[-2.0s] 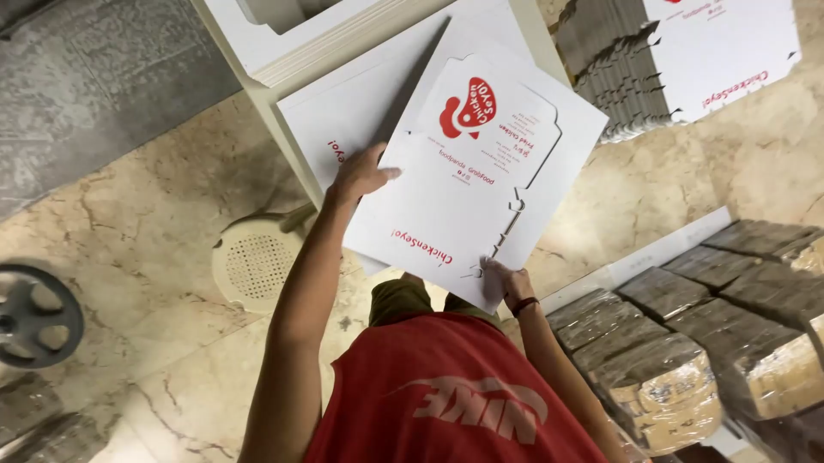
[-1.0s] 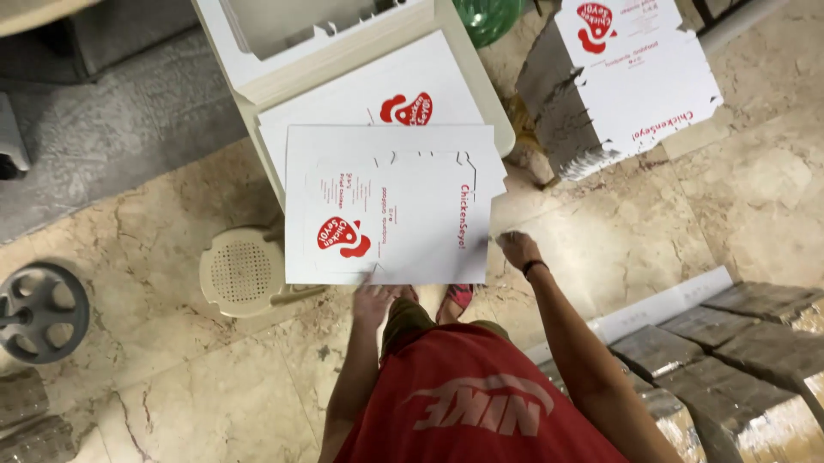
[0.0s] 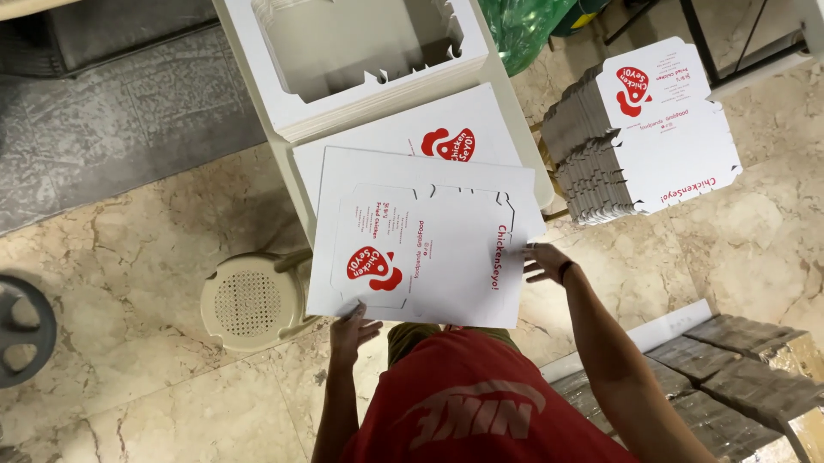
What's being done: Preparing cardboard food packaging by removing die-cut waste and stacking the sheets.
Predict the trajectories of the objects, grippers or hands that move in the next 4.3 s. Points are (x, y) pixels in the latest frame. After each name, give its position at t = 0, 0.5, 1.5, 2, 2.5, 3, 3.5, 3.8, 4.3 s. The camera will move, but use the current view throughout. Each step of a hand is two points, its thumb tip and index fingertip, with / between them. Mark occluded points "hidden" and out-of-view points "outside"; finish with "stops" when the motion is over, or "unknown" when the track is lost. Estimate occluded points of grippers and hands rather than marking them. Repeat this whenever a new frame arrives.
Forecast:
white printed ChickenSeyo box blank: (422, 240) (425, 240) (429, 235) (426, 236) (422, 231) (417, 230) (423, 223) (431, 213) (425, 216)
left hand: (362, 305)/(363, 309) (379, 309)/(380, 310) (321, 173)/(305, 162) (311, 170)/(308, 151) (311, 164)/(305, 154) (316, 202)/(313, 208) (334, 293)/(327, 283) (434, 240)/(422, 217) (513, 214)/(507, 184)
right hand: (518, 248)/(521, 247) (516, 247)/(517, 246) (515, 243)/(517, 246) (510, 242)/(514, 243) (508, 227)/(509, 228) (502, 222)/(503, 226) (519, 206)/(518, 208) (518, 190)/(522, 195) (516, 192)/(535, 204)

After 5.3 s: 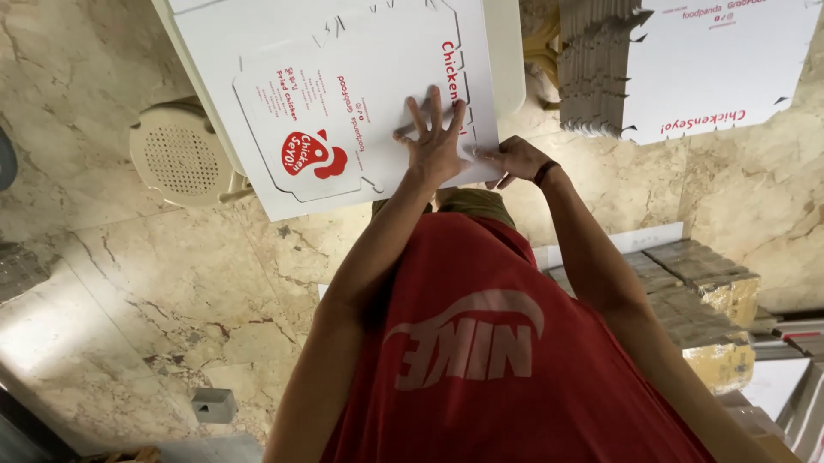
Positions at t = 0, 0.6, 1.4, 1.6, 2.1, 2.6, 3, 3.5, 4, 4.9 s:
white printed ChickenSeyo box blank: (350, 100) (355, 97) (351, 93) (347, 94) (357, 95) (356, 95) (357, 89) (373, 94) (380, 92) (361, 105)
left hand: (467, 165)/(463, 103) (465, 156)/(457, 92) (432, 160)/(458, 99) (434, 159)/(449, 95) (392, 168)/(427, 121) (374, 162)/(424, 113) (387, 154)/(392, 117) (280, 176)/(247, 164) (287, 175)/(248, 172) (260, 184)/(217, 177)
right hand: (478, 154)/(482, 163) (488, 156)/(475, 151) (456, 159)/(456, 187) (440, 177)/(453, 201) (446, 165)/(433, 186) (417, 169)/(408, 193) (421, 172)/(425, 191) (482, 99)/(506, 83) (471, 84)/(495, 71) (477, 67)/(505, 46)

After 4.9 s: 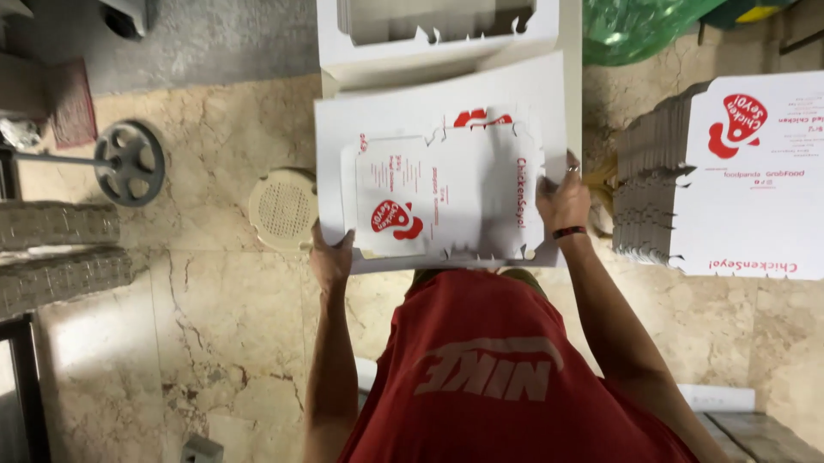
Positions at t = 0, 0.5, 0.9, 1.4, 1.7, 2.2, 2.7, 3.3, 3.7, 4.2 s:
white printed ChickenSeyo box blank: (440, 195) (451, 208) (451, 208) (451, 208) (451, 208) (446, 198) (447, 212) (648, 192) (733, 185) (747, 178)
white cardboard waste frame: (440, 165) (433, 34) outside outside outside outside stops
left hand: (352, 230)/(323, 218) (331, 102)/(298, 92) outside (367, 53)/(363, 15) (359, 60)/(360, 42) (356, 152)/(320, 123) (363, 199)/(365, 189) (613, 95)/(624, 81) (753, 88)/(763, 40) (761, 81)/(756, 56)
right hand: (541, 180)/(566, 170) (554, 27)/outside outside (496, 38)/(507, 13) (514, 54)/(519, 43) (537, 146)/(547, 123) (530, 197)/(537, 191) (730, 272)/(731, 273) (769, 260)/(765, 281) (807, 247)/(793, 265)

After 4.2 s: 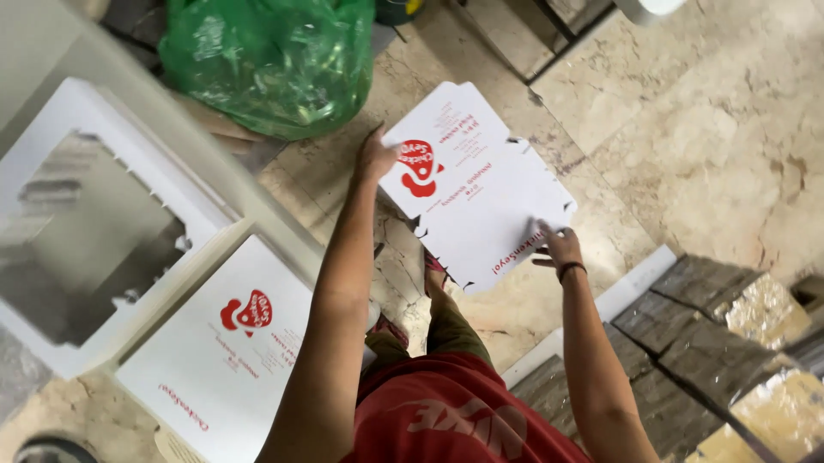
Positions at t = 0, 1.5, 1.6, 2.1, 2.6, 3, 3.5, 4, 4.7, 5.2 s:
white printed ChickenSeyo box blank: (474, 186) (426, 224) stops
white printed ChickenSeyo die-cut sheet: (238, 350) (251, 352) (253, 355) (247, 356) (239, 353) (244, 350) (240, 353) (244, 351) (230, 373) (239, 378)
left hand: (398, 146)/(384, 125) (153, 365)/(134, 354) (156, 364)/(138, 355) (163, 363)/(137, 360) (147, 371)/(129, 366) (153, 362)/(137, 356) (151, 370)/(124, 360) (166, 340)/(163, 325) (155, 353)/(161, 333) outside/(184, 454)
right hand: (541, 221)/(553, 227) (373, 341)/(386, 328) (373, 342)/(385, 330) (365, 348)/(378, 336) (366, 349)/(378, 336) (365, 350)/(377, 335) (367, 348)/(378, 334) (374, 337)/(383, 328) (332, 380)/(359, 361) (332, 390)/(343, 382)

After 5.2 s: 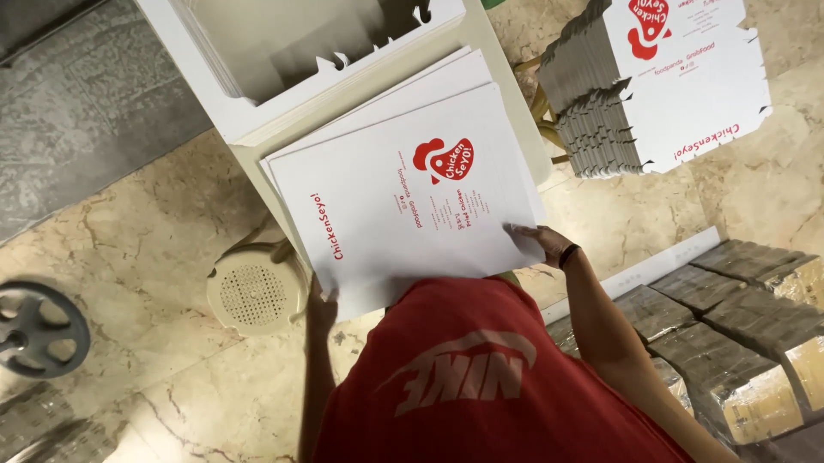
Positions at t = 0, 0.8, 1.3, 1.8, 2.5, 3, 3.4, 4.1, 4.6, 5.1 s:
white printed ChickenSeyo die-cut sheet: (406, 199) (420, 200) (437, 213) (429, 212) (409, 203) (408, 203) (392, 200) (400, 203) (408, 202) (399, 200)
left hand: (336, 283)/(318, 269) (424, 152)/(410, 117) (394, 162)/(382, 136) (305, 206)/(303, 195) (294, 166)/(284, 154) (345, 169)/(322, 141) (486, 204)/(460, 154) (467, 205)/(468, 150) (446, 208)/(417, 158) (437, 224)/(431, 178)
right hand: (513, 227)/(508, 230) (533, 224)/(531, 226) (532, 229)/(526, 230) (526, 224)/(526, 230) (517, 218)/(524, 222) (507, 226)/(512, 232) (506, 235)/(514, 241) (463, 134)/(485, 143) (479, 155)/(484, 157) (527, 243)/(513, 240)

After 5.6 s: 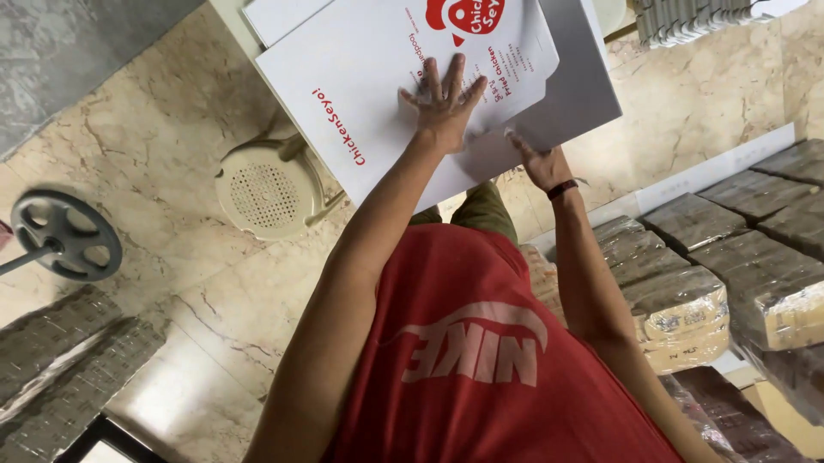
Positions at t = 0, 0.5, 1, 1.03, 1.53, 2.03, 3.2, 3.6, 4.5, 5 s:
white printed ChickenSeyo die-cut sheet: (427, 80) (416, 79) (427, 85) (426, 81) (448, 75) (437, 88) (452, 121) (478, 134) (437, 75) (424, 46)
left hand: (457, 141)/(484, 75) (454, 142)/(481, 75) (431, 124)/(460, 95) (425, 130)/(456, 96) (426, 154)/(466, 120) (425, 152)/(466, 123) (375, 187)/(373, 186) (509, 215)/(505, 212) (369, 210)/(335, 196) (423, 146)/(381, 122)
right hand: (507, 131)/(511, 120) (496, 160)/(487, 146) (500, 151)/(489, 146) (490, 157)/(480, 150) (483, 145)/(483, 141) (480, 152)/(470, 147) (518, 176)/(520, 159) (619, 63)/(664, 21) (570, 94)/(580, 57) outside

